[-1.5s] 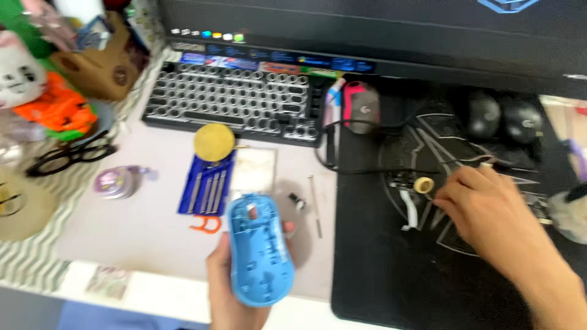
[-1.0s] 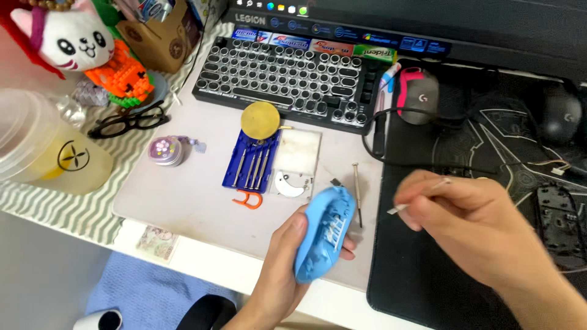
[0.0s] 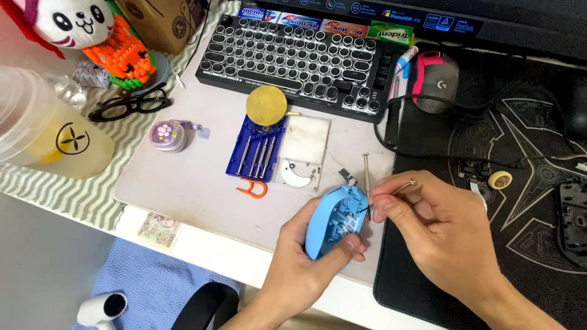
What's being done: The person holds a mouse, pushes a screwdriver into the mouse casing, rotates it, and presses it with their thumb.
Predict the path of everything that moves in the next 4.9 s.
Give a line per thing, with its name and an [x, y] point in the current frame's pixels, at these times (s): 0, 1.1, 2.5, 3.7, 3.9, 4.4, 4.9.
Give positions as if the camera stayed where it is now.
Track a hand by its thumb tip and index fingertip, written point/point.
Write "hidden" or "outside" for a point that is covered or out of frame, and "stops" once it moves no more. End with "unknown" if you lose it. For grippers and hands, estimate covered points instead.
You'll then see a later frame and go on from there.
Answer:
blue mouse shell: [337, 221] [337, 222] [324, 207] [324, 210] [322, 207] [344, 219] [356, 233]
thin silver screwdriver: [389, 195] [390, 202] [439, 206] [399, 227] [396, 229] [411, 204] [422, 218]
left hand: [357, 235]/[356, 198] [361, 235]/[357, 203] [353, 234]/[336, 182] [354, 235]/[332, 182] [352, 231]/[333, 188] [320, 207]/[347, 177] [322, 223]/[380, 210]
right hand: [383, 198]/[377, 197] [380, 206]/[381, 201] [433, 202]/[438, 207] [393, 227]/[376, 229] [387, 224]/[374, 224] [408, 199]/[379, 188] [392, 226]/[376, 204]

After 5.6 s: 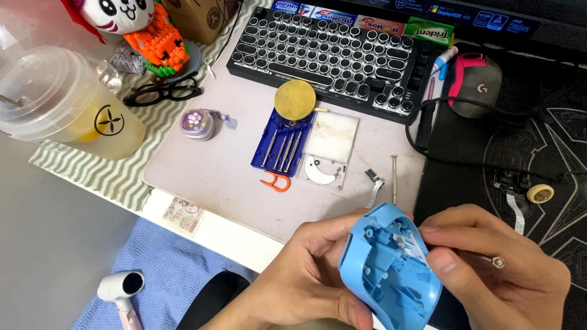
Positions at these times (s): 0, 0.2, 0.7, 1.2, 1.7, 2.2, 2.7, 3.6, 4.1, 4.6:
blue mouse shell: [391, 267] [389, 261] [383, 250] [383, 250] [381, 246] [372, 233] [370, 227] [352, 245] [349, 243] [344, 245]
thin silver screwdriver: [480, 257] [477, 256] [475, 261] [469, 261] [469, 257] [491, 253] [530, 200] [388, 242] [387, 246] [371, 247]
left hand: [370, 317]/[413, 227] [358, 305]/[398, 239] [335, 261]/[389, 222] [330, 255]/[393, 226] [331, 245]/[399, 213] [324, 232]/[400, 200] [339, 244]/[371, 194] [365, 281]/[345, 222] [364, 276]/[338, 220] [364, 278]/[329, 223]
right hand: [433, 253]/[424, 233] [428, 249]/[416, 233] [440, 248]/[413, 229] [437, 253]/[409, 230] [437, 256]/[414, 228] [441, 246]/[428, 216] [519, 212]/[481, 193] [377, 243]/[371, 239] [377, 247]/[374, 244] [369, 245]/[362, 246]

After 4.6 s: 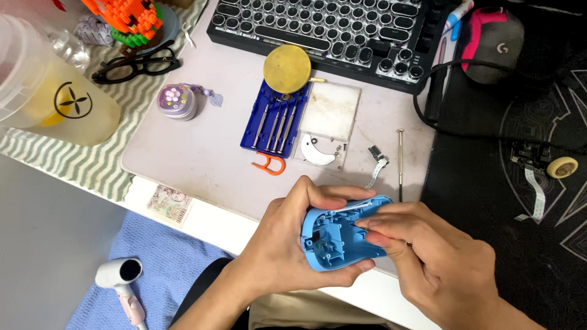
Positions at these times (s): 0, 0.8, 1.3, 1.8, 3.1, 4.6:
blue mouse shell: [349, 234] [340, 197] [334, 204] [334, 207] [346, 229] [342, 225]
thin silver screwdriver: [378, 233] [404, 222] [421, 216] [425, 223] [451, 260] [431, 266]
left hand: [372, 270]/[331, 209] [352, 241]/[307, 179] [314, 184]/[336, 168] [310, 182]/[337, 173] [354, 275]/[341, 173] [366, 230]/[343, 175]
right hand: [375, 231]/[368, 232] [414, 205]/[382, 192] [395, 220]/[368, 197] [395, 225]/[376, 204] [420, 221]/[395, 211] [350, 268]/[377, 221]

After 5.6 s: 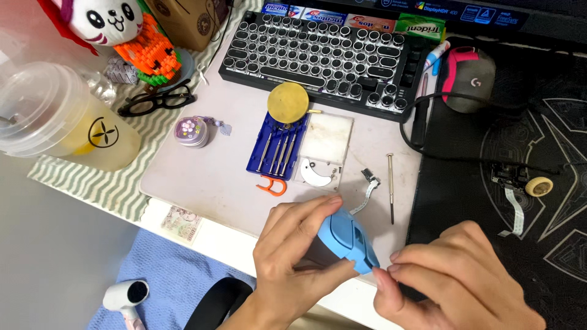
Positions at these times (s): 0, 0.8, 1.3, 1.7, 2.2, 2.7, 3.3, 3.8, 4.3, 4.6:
blue mouse shell: [345, 240] [329, 227] [338, 238] [362, 236] [373, 242] [381, 242] [386, 237] [384, 242] [376, 238] [377, 235]
thin silver screwdriver: hidden [431, 248] [438, 263] [452, 237] [470, 237] [487, 244] [502, 269] [503, 285] [500, 287] [498, 277]
left hand: [358, 244]/[337, 204] [352, 250]/[327, 196] [350, 264]/[335, 198] [328, 218]/[349, 218] [334, 235]/[352, 201] [368, 287]/[365, 200] [357, 273]/[363, 203] [355, 268]/[367, 198] [346, 260]/[352, 200] [347, 263]/[357, 210]
right hand: [369, 258]/[389, 265] [374, 254]/[385, 224] [370, 285]/[386, 229] [415, 228]/[400, 208] [438, 218]/[407, 206] [445, 215]/[412, 206] [458, 233]/[439, 201] [459, 249]/[445, 215] [449, 245]/[433, 214] [452, 238]/[430, 205]

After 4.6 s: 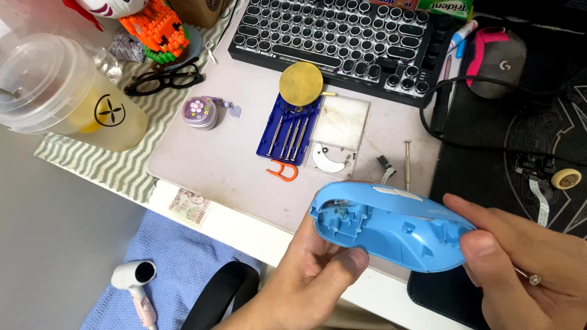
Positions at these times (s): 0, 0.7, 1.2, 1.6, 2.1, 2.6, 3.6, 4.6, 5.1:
blue mouse shell: [393, 225] [379, 206] [376, 192] [372, 195] [366, 197] [386, 208] [429, 250] [402, 242] [393, 232]
thin silver screwdriver: [523, 273] [480, 238] [471, 225] [465, 218] [454, 227] [473, 268] hidden hidden hidden
left hand: [360, 254]/[373, 198] [357, 234]/[357, 191] [365, 232]/[338, 151] [349, 210]/[331, 162] [339, 211]/[328, 157] [324, 215]/[355, 162] [299, 268]/[385, 197] [340, 263]/[359, 210] [326, 253]/[350, 208]
right hand: [474, 231]/[450, 196] [443, 229]/[437, 167] [438, 210]/[409, 168] [433, 199]/[393, 244] [423, 217]/[392, 218] [419, 249]/[423, 210] [457, 302]/[466, 242] [437, 260]/[446, 241] [413, 259]/[424, 229]

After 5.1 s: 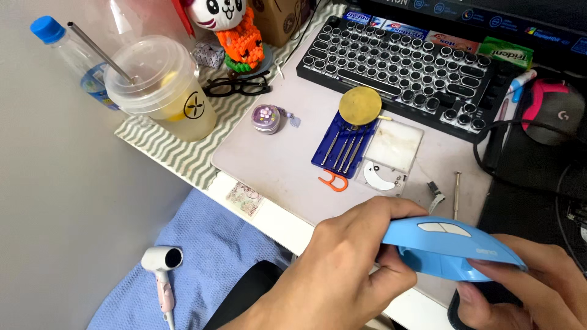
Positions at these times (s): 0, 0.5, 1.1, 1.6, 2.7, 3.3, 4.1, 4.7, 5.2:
blue mouse shell: [449, 249] [423, 221] [412, 256] [419, 251] [414, 257] [420, 260] [428, 231] [424, 226] [433, 236]
thin silver screwdriver: hidden [492, 304] outside [486, 256] [479, 257] [505, 277] [530, 277] [535, 288] [503, 301]
left hand: [391, 255]/[421, 217] [405, 208]/[420, 174] [383, 206]/[437, 209] [391, 216]/[427, 199] [388, 209]/[428, 217] [395, 217]/[429, 226] [451, 273]/[426, 205] [448, 271]/[420, 199] [457, 276]/[429, 203]
right hand: [459, 283]/[475, 255] [436, 303]/[443, 246] [577, 268]/[513, 255] [476, 252]/[460, 246] [473, 254]/[456, 244] [490, 280]/[480, 260] [561, 292]/[524, 265] [550, 297]/[510, 269] [499, 308]/[471, 275]

